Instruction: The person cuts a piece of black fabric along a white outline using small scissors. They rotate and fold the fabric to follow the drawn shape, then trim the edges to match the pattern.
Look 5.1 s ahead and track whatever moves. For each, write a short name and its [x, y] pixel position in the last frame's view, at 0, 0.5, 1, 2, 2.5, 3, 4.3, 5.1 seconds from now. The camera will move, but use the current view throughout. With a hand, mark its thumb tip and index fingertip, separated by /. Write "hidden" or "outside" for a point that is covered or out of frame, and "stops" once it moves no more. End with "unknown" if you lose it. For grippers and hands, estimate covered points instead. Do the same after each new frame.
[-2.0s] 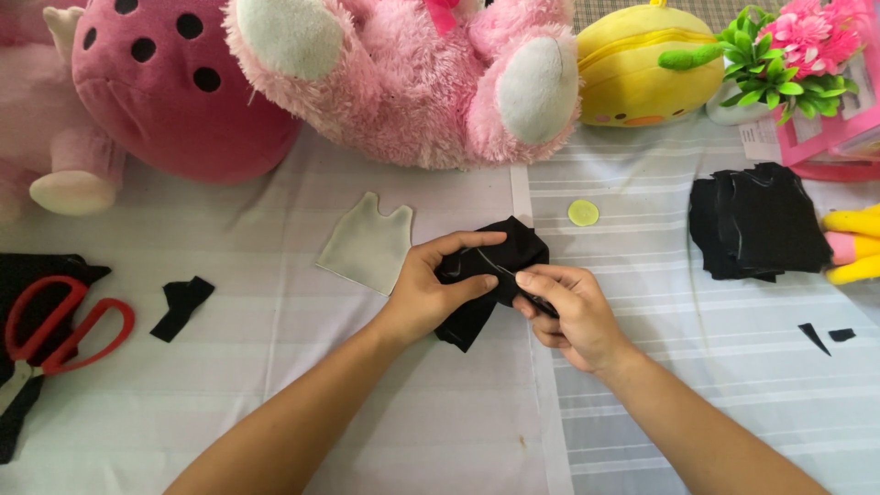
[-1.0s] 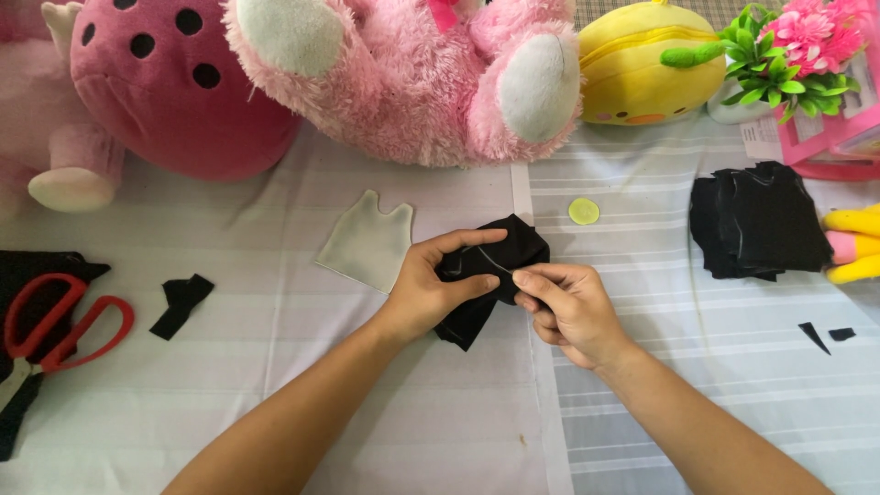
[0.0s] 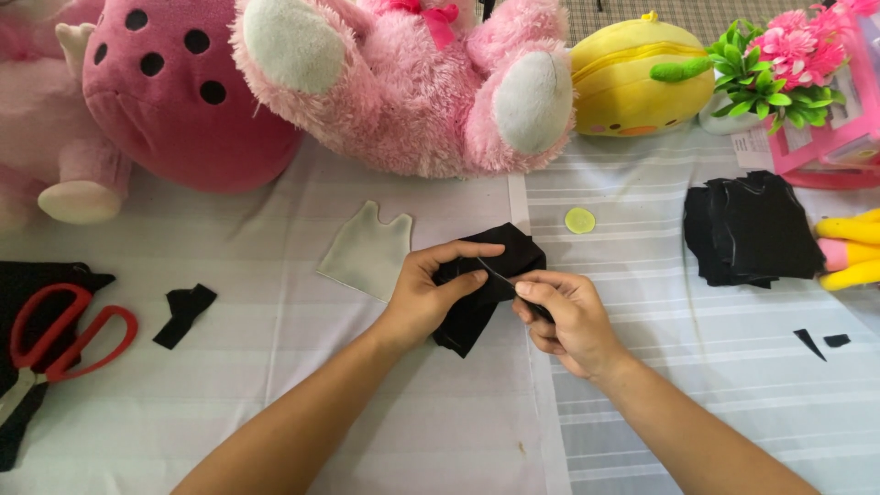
left hand: [487, 274]/[499, 245] [482, 273]/[496, 245] [484, 272]/[496, 249] [497, 290]/[498, 252] [496, 291]/[498, 252] [495, 290]/[495, 250] stops

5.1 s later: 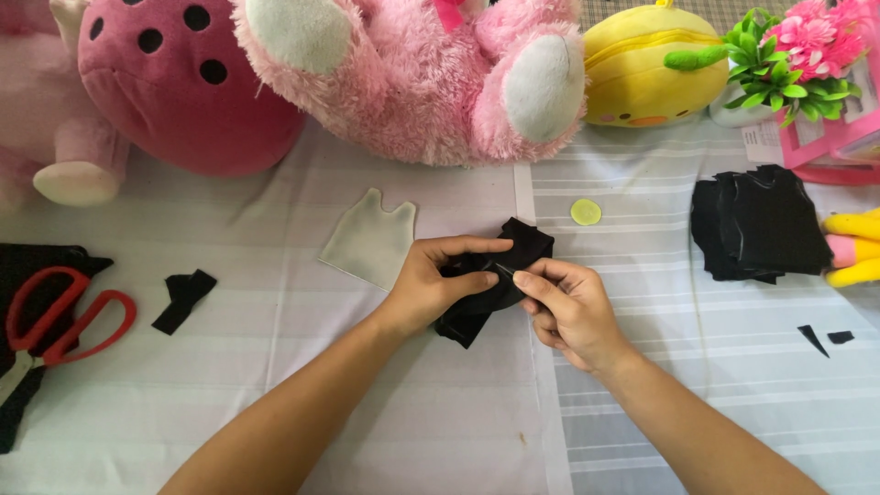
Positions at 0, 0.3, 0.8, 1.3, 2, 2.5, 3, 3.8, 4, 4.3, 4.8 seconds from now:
black fabric piece with white outline: [499, 271] [497, 271] [496, 271] [488, 278] [485, 303] [499, 268] [479, 247] [469, 274] [471, 269] stops
small black thread snips: [529, 289] [527, 290] [527, 290] [555, 280] [553, 281] [601, 260] [592, 254] [569, 264] [579, 254] [568, 269] [542, 286]
left hand: [496, 279]/[506, 243] [499, 284]/[510, 245] [499, 286]/[508, 247] [480, 247]/[502, 230] [492, 281]/[518, 253] [477, 240]/[485, 246] [479, 263]/[478, 175] [489, 254]/[492, 243] [483, 254]/[487, 238] [481, 250]/[495, 232] [474, 241]/[488, 242]
right hand: [521, 275]/[517, 286] [518, 276]/[519, 292] [517, 275]/[520, 294] [549, 262]/[535, 262] [512, 290]/[513, 277] [564, 251]/[566, 256] [559, 249]/[560, 259] [541, 264]/[540, 267] [557, 257]/[567, 234] [559, 267]/[537, 259] [522, 279]/[511, 258]

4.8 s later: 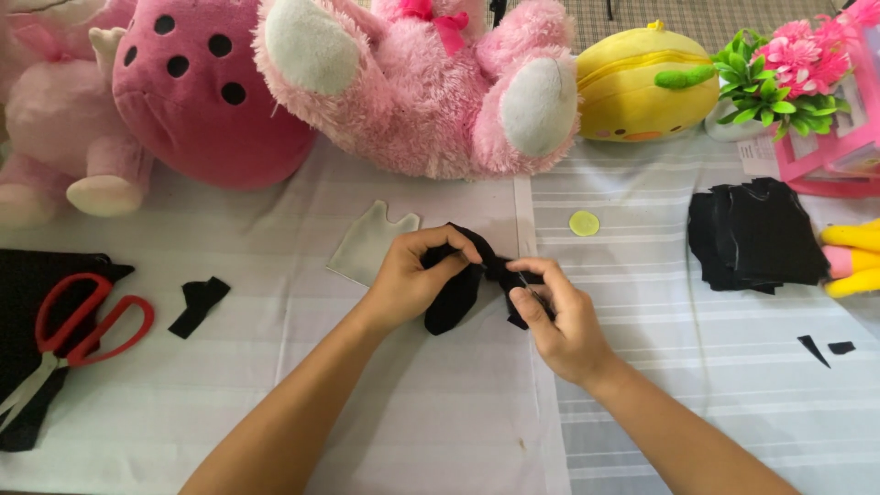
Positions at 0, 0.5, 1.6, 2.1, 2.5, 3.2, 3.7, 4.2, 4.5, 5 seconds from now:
black fabric piece with white outline: [467, 278] [469, 271] [474, 280] [473, 278] [472, 278] [473, 278] [472, 278] [463, 285] [475, 288] [490, 285]
small black thread snips: [539, 298] [519, 302] [521, 297] [521, 295] [520, 295] [522, 297] [520, 296] [532, 300] [549, 295] [563, 283]
left hand: [472, 254]/[485, 255] [480, 281]/[489, 244] [488, 302]/[500, 252] [487, 300]/[499, 250] [487, 299]/[498, 251] [487, 294]/[497, 252] [489, 297]/[500, 252] [474, 274]/[488, 239] [479, 278]/[498, 243] [485, 304]/[496, 238]
right hand: [519, 292]/[509, 271] [524, 287]/[493, 296] [522, 287]/[505, 300] [521, 286]/[501, 291] [521, 287]/[502, 294] [520, 288]/[500, 296] [519, 290]/[499, 290] [531, 289]/[507, 293] [516, 292]/[510, 266] [537, 272]/[534, 284]

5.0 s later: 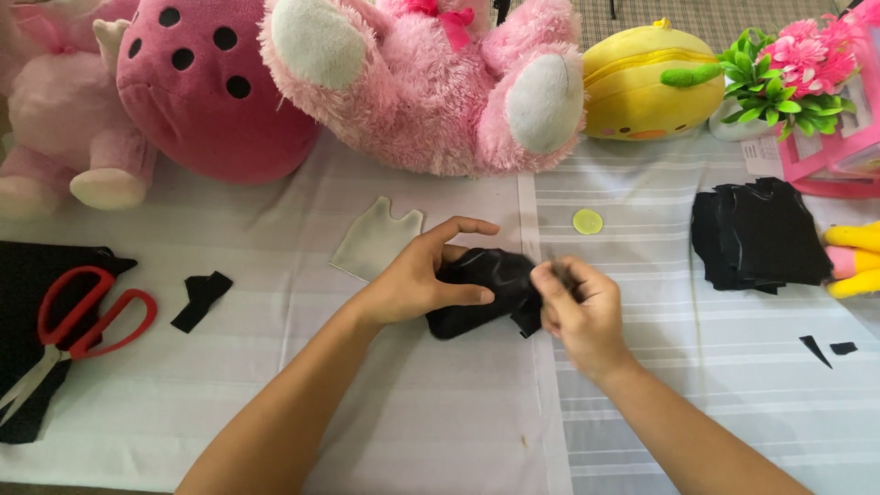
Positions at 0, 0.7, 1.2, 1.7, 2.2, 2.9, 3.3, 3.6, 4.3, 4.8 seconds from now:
black fabric piece with white outline: [492, 282] [507, 286] [506, 268] [519, 270] [507, 277] [497, 270] [498, 274] [500, 272] [505, 272] [504, 265]
small black thread snips: [565, 281] [587, 268] [584, 266] [589, 268] [550, 305] [550, 293] stops
left hand: [487, 300]/[500, 234] [483, 303]/[483, 288] [480, 267]/[455, 194] [498, 264]/[494, 280] [500, 262]/[496, 298] [485, 265]/[446, 192] [490, 250]/[502, 247] [485, 260]/[501, 239] [495, 271]/[503, 239] [489, 262]/[490, 232]
right hand: [539, 269]/[536, 281] [564, 256]/[558, 269] [557, 260]/[553, 269] [558, 258]/[555, 268] [512, 298]/[515, 301] [522, 282]/[522, 291] [523, 282]/[523, 292] [530, 280]/[529, 289] [530, 279]/[530, 292] [530, 276]/[535, 264]

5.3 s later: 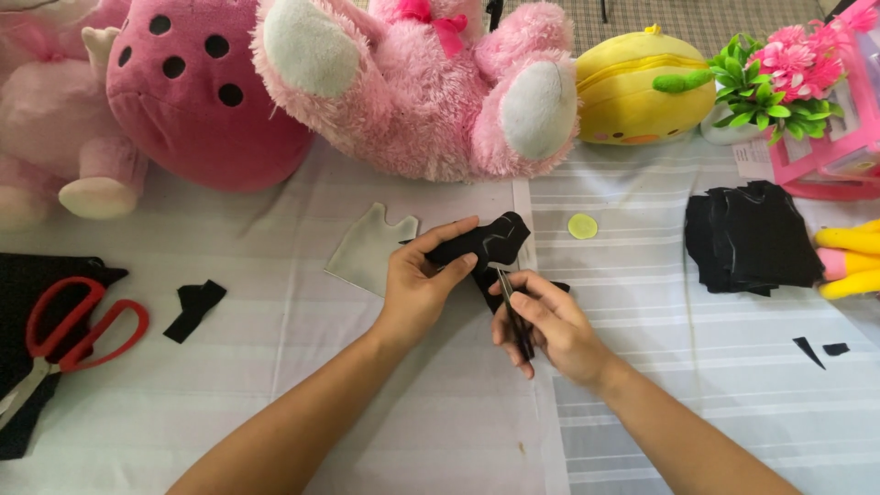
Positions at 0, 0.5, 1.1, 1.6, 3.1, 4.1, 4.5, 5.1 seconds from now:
left hand: [475, 259]/[474, 221] [476, 258]/[476, 223] [474, 255]/[480, 222] [488, 275]/[485, 228] [497, 283]/[493, 238] [500, 284]/[496, 239] [478, 261]/[480, 226] [493, 273]/[498, 237]

